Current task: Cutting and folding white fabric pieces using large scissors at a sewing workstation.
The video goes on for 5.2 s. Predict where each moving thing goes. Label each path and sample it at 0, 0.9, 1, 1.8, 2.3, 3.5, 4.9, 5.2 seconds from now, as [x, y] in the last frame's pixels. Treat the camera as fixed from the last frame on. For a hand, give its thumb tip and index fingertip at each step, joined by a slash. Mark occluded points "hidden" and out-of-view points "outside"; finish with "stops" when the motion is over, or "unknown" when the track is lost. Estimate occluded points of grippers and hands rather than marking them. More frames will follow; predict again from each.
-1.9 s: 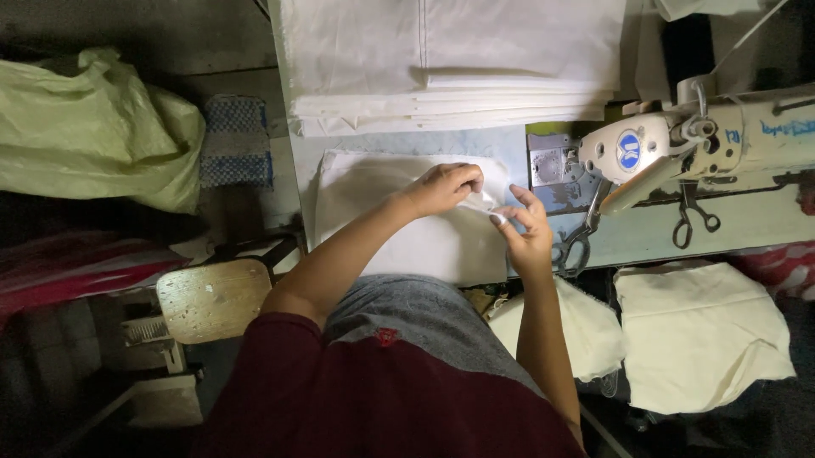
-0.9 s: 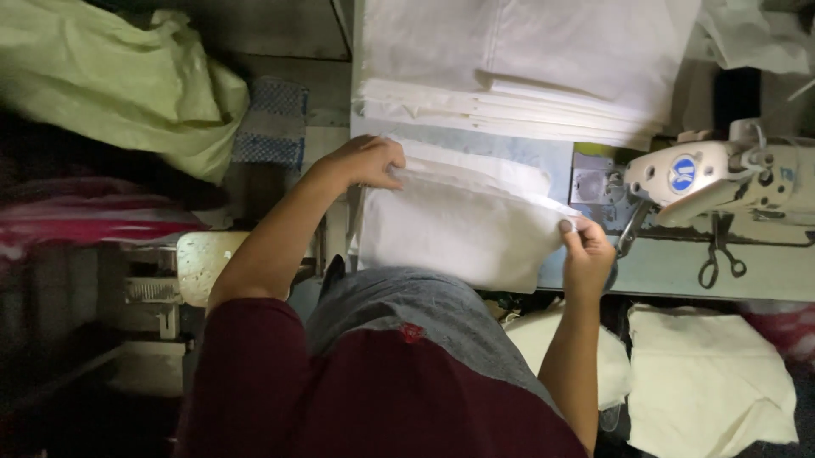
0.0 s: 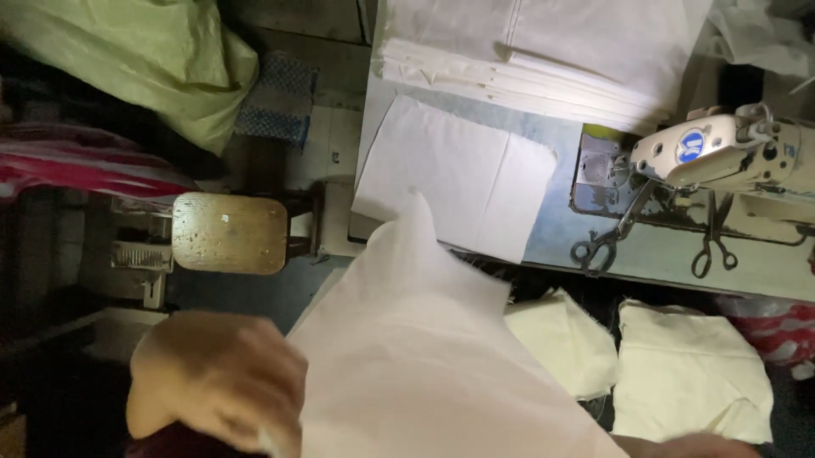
layered white fabric pieces: [427, 350] [455, 198] [457, 191] [470, 184] [471, 184] [477, 181] [475, 209] [458, 227]
left hand: [287, 448]/[289, 456] [494, 142]/[496, 142] [517, 148]/[514, 148] [531, 143]/[533, 144] [540, 152]/[549, 153] [564, 179]/[563, 178] [399, 147]/[392, 132] [490, 188]/[500, 107]
right hand: [627, 341]/[617, 330] [509, 225]/[507, 216] [507, 227]/[504, 220] [519, 215]/[518, 211] [533, 199]/[536, 200] [567, 184]/[578, 193] [621, 212]/[658, 224] [539, 173]/[575, 163]

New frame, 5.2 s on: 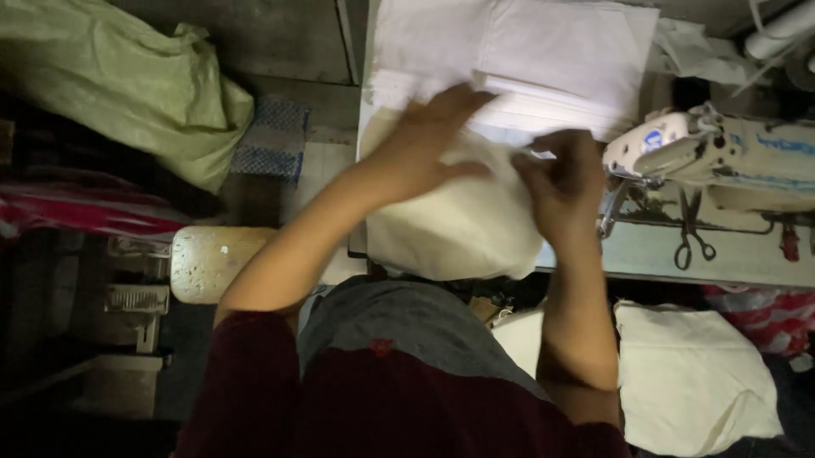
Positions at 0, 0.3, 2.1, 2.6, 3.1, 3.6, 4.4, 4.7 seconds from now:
layered white fabric pieces: [456, 210] [473, 204] [498, 38] [466, 14] [469, 153] [468, 162] [470, 153] [461, 154]
left hand: [481, 170]/[484, 102] [509, 125]/[528, 115] outside outside [341, 195]/[352, 196] [401, 214]/[400, 213] [354, 181]/[335, 170] [350, 200]/[340, 198]
right hand: [522, 157]/[551, 144] [545, 173]/[556, 148] [633, 203]/[657, 202] [725, 137]/[710, 138] [558, 242]/[539, 232] [551, 232]/[548, 232] [555, 234]/[546, 219] [488, 227]/[508, 206]

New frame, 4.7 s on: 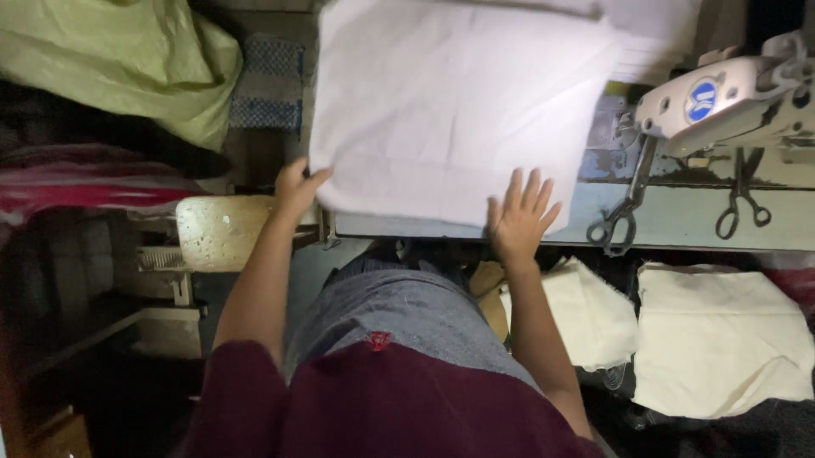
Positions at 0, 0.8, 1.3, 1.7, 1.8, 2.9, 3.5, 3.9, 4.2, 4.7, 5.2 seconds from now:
layered white fabric pieces: [456, 112] [443, 125] [438, 136] [435, 150] [435, 151] [437, 152] [441, 152] [440, 150] [441, 149] [446, 153] [439, 155]
large black-handled scissors: [627, 206] [629, 199] [575, 261] [520, 313] [516, 311] [517, 303] [523, 286] [525, 280] [526, 281] [538, 260] [536, 248]
left hand: [333, 173]/[323, 169] [366, 170]/[351, 145] [468, 237]/[490, 232] [506, 244]/[505, 252] [510, 246]/[508, 254] [513, 251]/[521, 253] [512, 260]/[513, 261] [509, 266]/[509, 268] [506, 270]/[507, 273] [506, 275]/[502, 278] [477, 223]/[470, 203]
right hand: [491, 198]/[516, 171] [603, 230]/[623, 223] [550, 297]/[560, 290] [506, 361]/[501, 342] [495, 354]/[493, 341] [485, 341]/[499, 353] [483, 311]/[496, 310] [486, 309]/[496, 314] [489, 305]/[497, 317] [497, 286]/[503, 300] [498, 279]/[502, 290]

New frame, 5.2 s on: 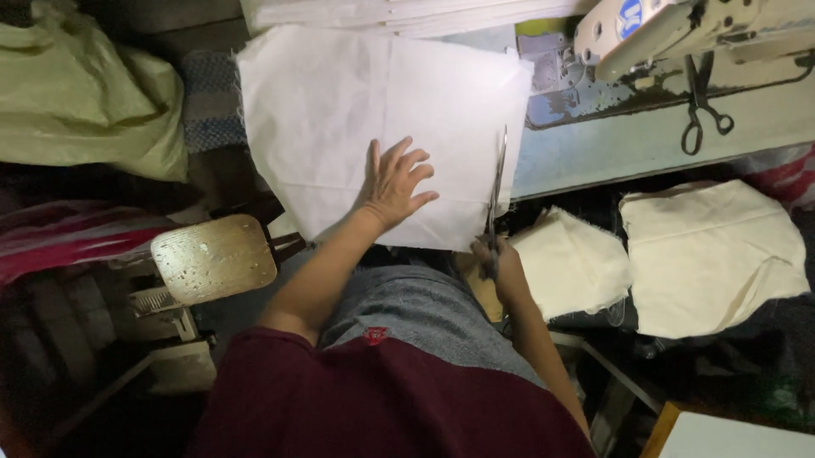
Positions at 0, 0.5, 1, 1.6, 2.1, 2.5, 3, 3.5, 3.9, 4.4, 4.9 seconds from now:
layered white fabric pieces: [385, 135] [377, 146] [378, 143] [377, 146] [368, 138] [364, 131] [371, 117] [377, 118] [376, 114] [374, 118] [378, 129]
large black-handled scissors: [494, 206] [487, 212] [491, 188] [497, 159] [510, 190] [486, 180] [492, 167] [493, 166] [500, 167] [497, 137] [522, 149]
left hand: [438, 195]/[427, 176] [431, 210]/[418, 190] [427, 214]/[416, 194] [419, 208]/[414, 198] [443, 127]/[440, 119] [465, 80]/[468, 67] [459, 88]/[457, 90] [502, 69]/[517, 55] [477, 82]/[480, 70] [474, 77]/[483, 54] [496, 64]/[497, 51]
right hand: [469, 245]/[476, 256] [462, 245]/[473, 259] [469, 222]/[475, 234] [473, 187]/[482, 203] [482, 221]/[491, 233] [459, 217]/[474, 225] [459, 199]/[477, 209] [463, 201]/[478, 211] [478, 202]/[488, 214] [470, 170]/[483, 187] [498, 194]/[521, 202]

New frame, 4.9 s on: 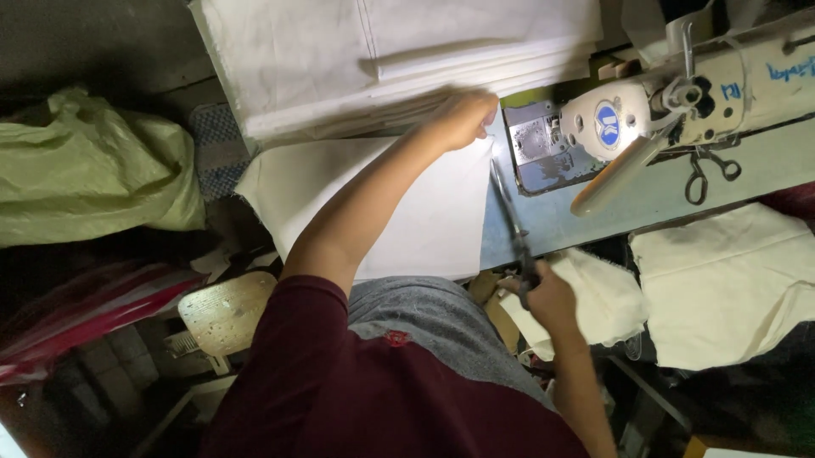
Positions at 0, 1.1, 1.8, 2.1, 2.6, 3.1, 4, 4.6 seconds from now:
layered white fabric pieces: [376, 210] [378, 209] [365, 219] [367, 223] [368, 229] [370, 231] [373, 241] [374, 244]
large black-handled scissors: [517, 232] [550, 164] [591, 238] [585, 211] [594, 204] [555, 263] [493, 281] [496, 294]
left hand: [486, 137]/[486, 126] [494, 121]/[498, 119] [462, 222]/[467, 217] [449, 176]/[450, 138] [458, 204]/[458, 187] [452, 213]/[457, 189] [460, 242]/[458, 208] [461, 250]/[458, 217]
right hand: [496, 282]/[521, 283] [553, 214]/[598, 204] [554, 263]/[571, 268] [543, 233]/[560, 221] [549, 214]/[571, 217] [533, 306]/[546, 301] [471, 318]/[487, 324] [470, 330]/[490, 335]

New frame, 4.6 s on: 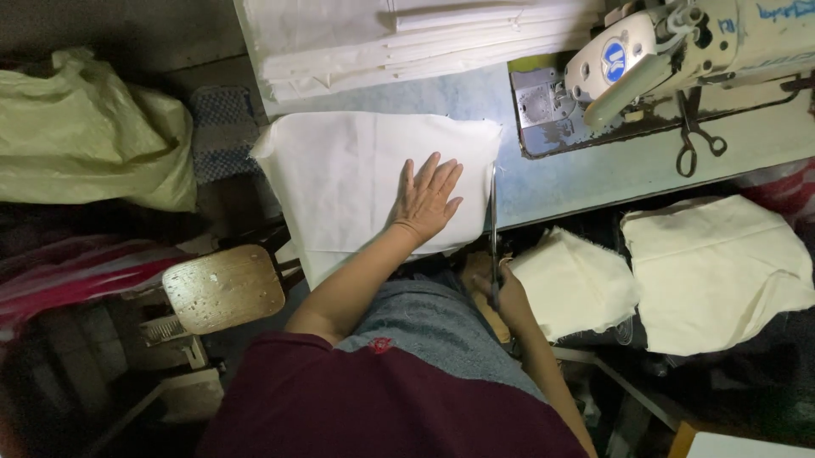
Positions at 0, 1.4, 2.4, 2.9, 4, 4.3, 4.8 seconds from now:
layered white fabric pieces: [376, 188] hidden hidden [370, 175] [414, 150] [417, 197] [430, 188]
large black-handled scissors: [494, 239] [491, 222] [485, 198] [568, 189] [574, 171] stops
right hand: [467, 273]/[486, 282] [464, 252]/[479, 262] [461, 238]/[477, 246] [539, 205]/[549, 208] [526, 268]/[509, 262] [498, 264]/[490, 255] [507, 206]/[511, 199]

